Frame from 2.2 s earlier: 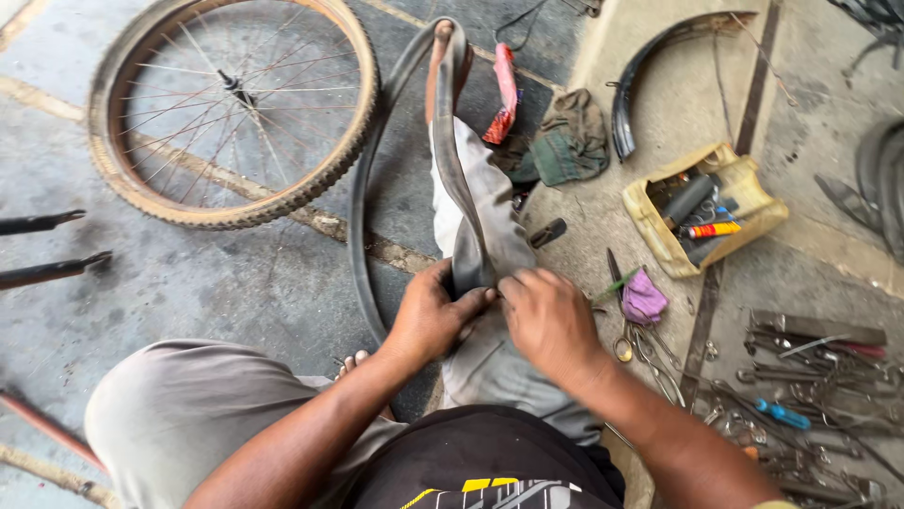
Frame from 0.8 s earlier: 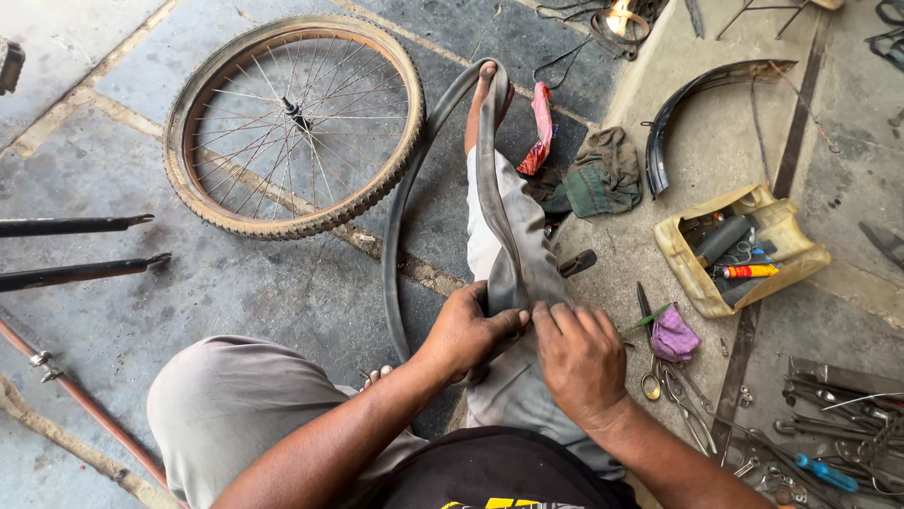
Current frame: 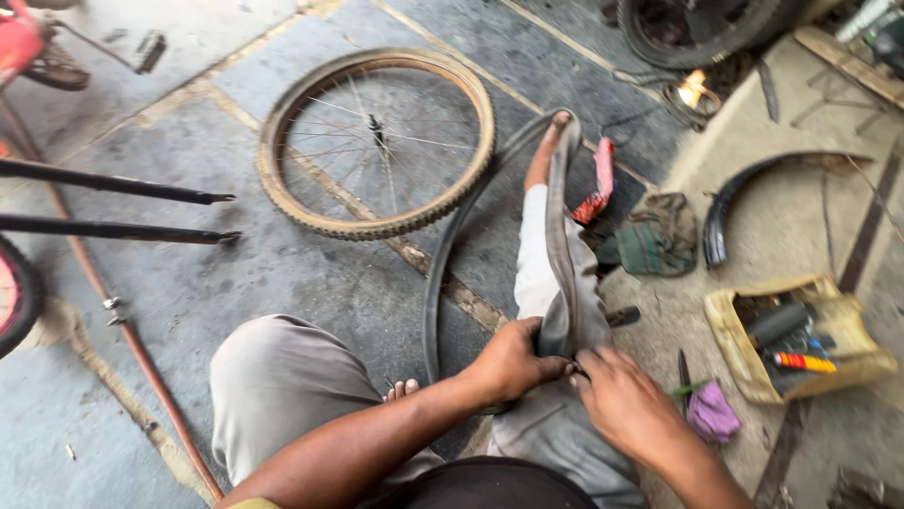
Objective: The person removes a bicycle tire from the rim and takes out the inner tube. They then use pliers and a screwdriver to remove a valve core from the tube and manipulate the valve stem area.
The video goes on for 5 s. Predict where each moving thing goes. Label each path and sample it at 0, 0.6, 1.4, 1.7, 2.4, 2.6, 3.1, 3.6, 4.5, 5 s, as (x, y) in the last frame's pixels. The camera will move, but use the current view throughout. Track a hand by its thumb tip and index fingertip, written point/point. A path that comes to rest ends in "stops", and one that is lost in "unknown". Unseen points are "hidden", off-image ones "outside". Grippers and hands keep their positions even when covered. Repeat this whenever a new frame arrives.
black rubber inner tube: (559, 254) (555, 243) (551, 256) (556, 256) (576, 248) (568, 246) (570, 260) (566, 265) (547, 269) (550, 275)
steel pliers: (714, 482) (714, 482) (714, 482) (714, 482) (714, 482) (714, 482) (714, 482) (716, 454) (650, 370) (633, 371)
left hand: (570, 369)/(563, 344) (570, 358)/(555, 335) (559, 353)/(558, 340) (559, 352)/(556, 339) (568, 358)/(560, 340) (561, 352)/(556, 336) (549, 371)/(559, 368) (552, 369)/(561, 376) (549, 353)/(558, 356) (555, 358)/(556, 359)
right hand: (580, 379)/(586, 353) (589, 382)/(591, 344) (577, 353)/(566, 348) (575, 355)/(564, 345) (587, 352)/(573, 345) (621, 355)/(611, 346) (677, 377)/(688, 365) (688, 494)/(708, 477) (648, 421)/(632, 357) (650, 414)/(625, 350)

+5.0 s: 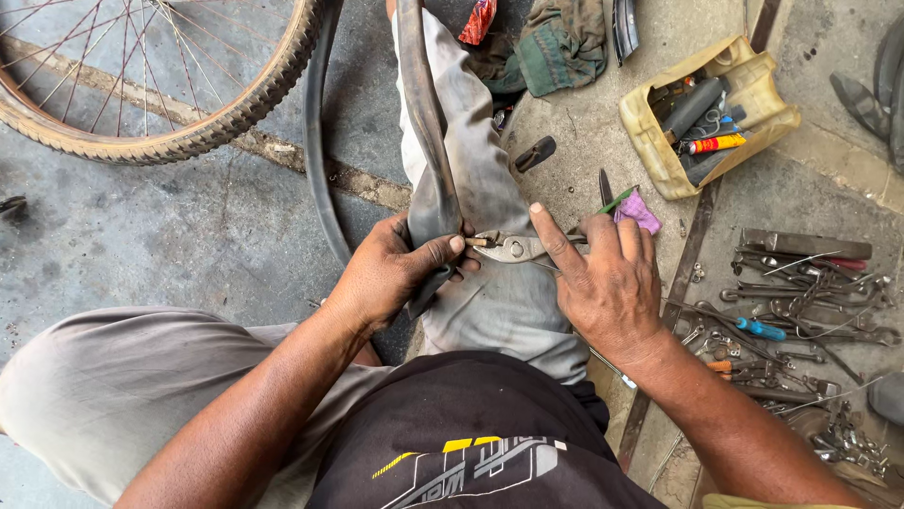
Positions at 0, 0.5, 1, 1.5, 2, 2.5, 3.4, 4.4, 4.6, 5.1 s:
black rubber inner tube: (428, 141) (432, 144) (435, 147) (427, 146) (430, 147) (437, 151) (434, 126) (447, 145) (456, 144) (472, 159)
steel pliers: (525, 247) (525, 254) (519, 260) (516, 260) (574, 228) (503, 206) (612, 163) (661, 277) stops
dark bent metal lever: (580, 235) (580, 235) (580, 235) (580, 235) (580, 235) (580, 235) (580, 235) (591, 249) (611, 243) (631, 278)
left hand: (461, 242)/(467, 238) (464, 246)/(462, 250) (464, 249)/(458, 242) (458, 244)/(457, 241) (451, 251)/(454, 217) (462, 257)/(459, 220) (441, 241)/(450, 217) (434, 238)/(439, 232) (449, 237)/(457, 230) (462, 240)/(468, 234)
right hand: (580, 259)/(534, 204) (558, 266)/(567, 236) (550, 273)/(554, 262) (536, 282)/(543, 261) (540, 259)/(542, 249) (472, 252)/(483, 237) (595, 181)/(611, 184) (585, 242)/(590, 240) (603, 243)/(598, 240) (623, 292)/(631, 280)

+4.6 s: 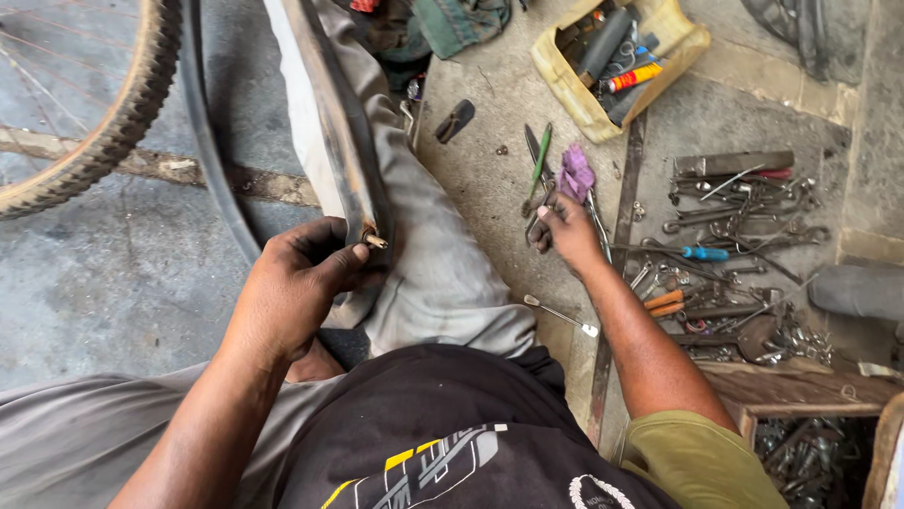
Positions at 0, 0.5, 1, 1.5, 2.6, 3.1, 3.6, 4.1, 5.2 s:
black rubber inner tube: (346, 148) (367, 161) (347, 168) (346, 173) (346, 175) (358, 165) stops
dark bent metal lever: (538, 216) (565, 248) (536, 268) stops
slim flat-tipped metal screwdriver tool: (561, 315) (561, 315) hidden hidden (385, 301) (388, 290) (421, 267) (411, 292) (381, 284)
left hand: (360, 249)/(370, 238) (374, 250)/(382, 241) (368, 261)/(372, 248) (378, 266)/(371, 268) (375, 257)/(363, 251) (377, 269)/(366, 241) (372, 255)/(381, 250) (382, 259)/(369, 239) (370, 271)/(364, 246)
right hand: (537, 213)/(532, 211) (565, 257)/(570, 244) (554, 300)/(555, 280) (453, 291)/(436, 248) (422, 315)/(400, 285) (417, 303)/(395, 267) (444, 284)/(429, 255) (441, 301)/(417, 269) (413, 299)/(395, 265)

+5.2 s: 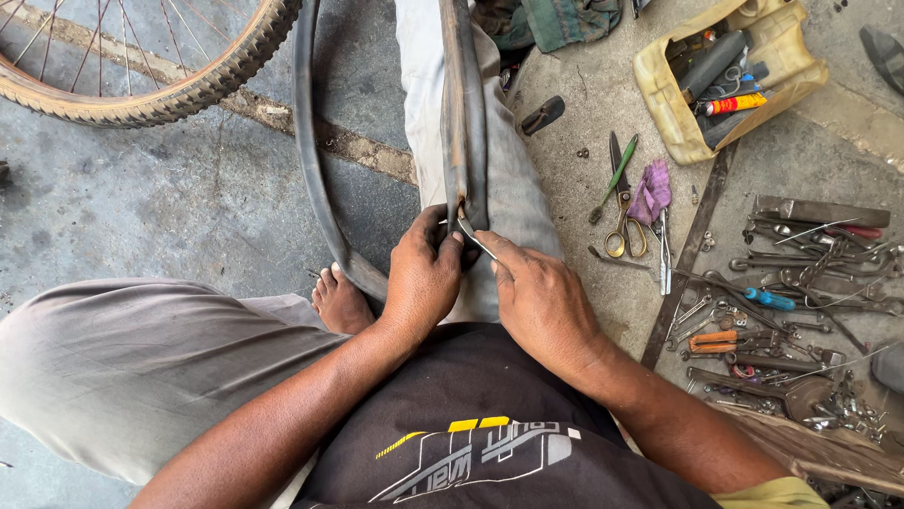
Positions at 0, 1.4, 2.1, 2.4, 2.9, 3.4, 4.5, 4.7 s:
black rubber inner tube: (463, 134) (465, 134) (447, 129) (396, 116) (385, 102) (429, 106) (443, 131) (449, 135)
slim flat-tipped metal screwdriver tool: (479, 243) (478, 240) (600, 198) (584, 239) (576, 246) (564, 256) stops
left hand: (457, 234)/(452, 211) (457, 236)/(457, 212) (438, 209)/(439, 209) (396, 210)/(351, 180) (376, 192)/(341, 170) (403, 211)/(395, 206) (431, 232)/(434, 226) (434, 232)/(438, 228)
right hand: (497, 267)/(485, 232) (491, 255)/(491, 243) (606, 222)/(608, 209) (595, 254)/(599, 248) (481, 205)/(484, 164) (423, 168)/(405, 138) (450, 196)/(442, 181) (453, 197)/(445, 179)

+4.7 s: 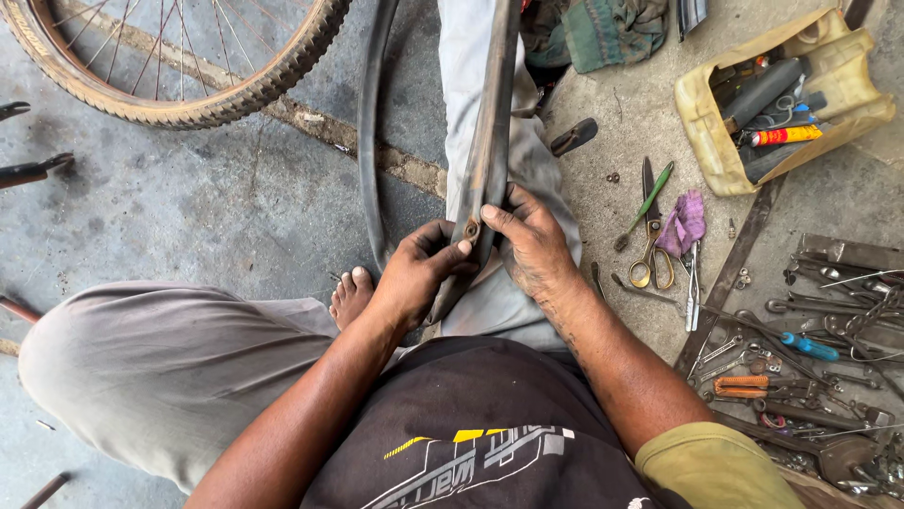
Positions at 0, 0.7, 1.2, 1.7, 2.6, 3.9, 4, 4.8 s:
black rubber inner tube: (489, 148) (485, 151) (474, 150) (489, 157) (490, 137) (461, 148) stops
left hand: (466, 243)/(470, 239) (460, 244)/(462, 237) (462, 241)/(461, 241) (485, 256)/(478, 250) (480, 256)/(478, 253) (437, 238)/(414, 241) (439, 237)/(416, 239) (429, 227)/(411, 232)
right hand: (488, 211)/(481, 191) (490, 215)/(480, 203) (475, 203)/(466, 205) (486, 117)/(485, 117) (495, 15)/(495, 20) (455, 228)/(439, 222) stops

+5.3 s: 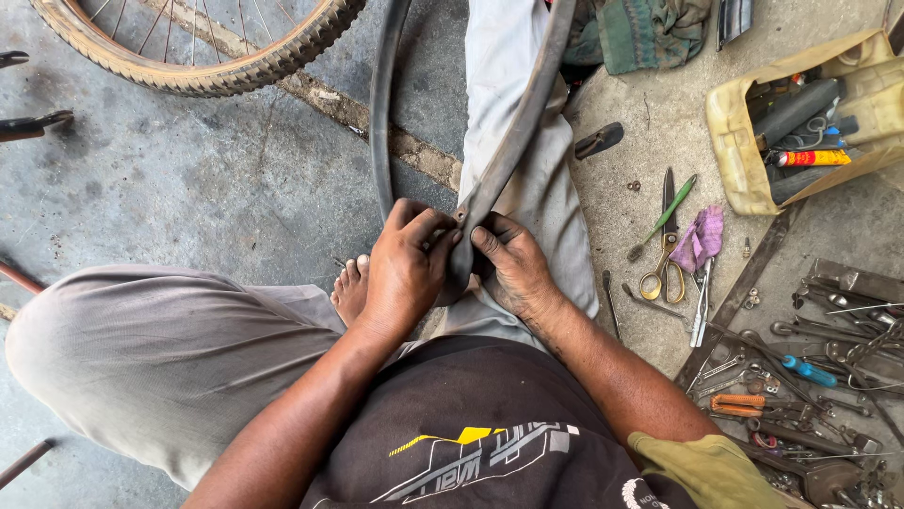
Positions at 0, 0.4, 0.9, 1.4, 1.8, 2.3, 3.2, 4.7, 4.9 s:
black rubber inner tube: (506, 153) (496, 150) (492, 157) (490, 155) (497, 156) (489, 158) (487, 158) (479, 155) (487, 157)
left hand: (455, 233)/(448, 224) (453, 231)/(450, 224) (452, 238)/(443, 229) (449, 239)/(443, 230) (452, 233)/(443, 226) (456, 243)/(448, 228) (462, 226)/(465, 210) (461, 212)/(467, 213) (467, 205)/(468, 210)
right hand: (478, 232)/(468, 224) (470, 237)/(460, 228) (465, 239)/(465, 237) (459, 241)/(461, 236) (472, 235)/(474, 235) (479, 217)/(464, 220) (481, 213)/(491, 203) (475, 203)/(491, 209) (478, 201)/(494, 204)

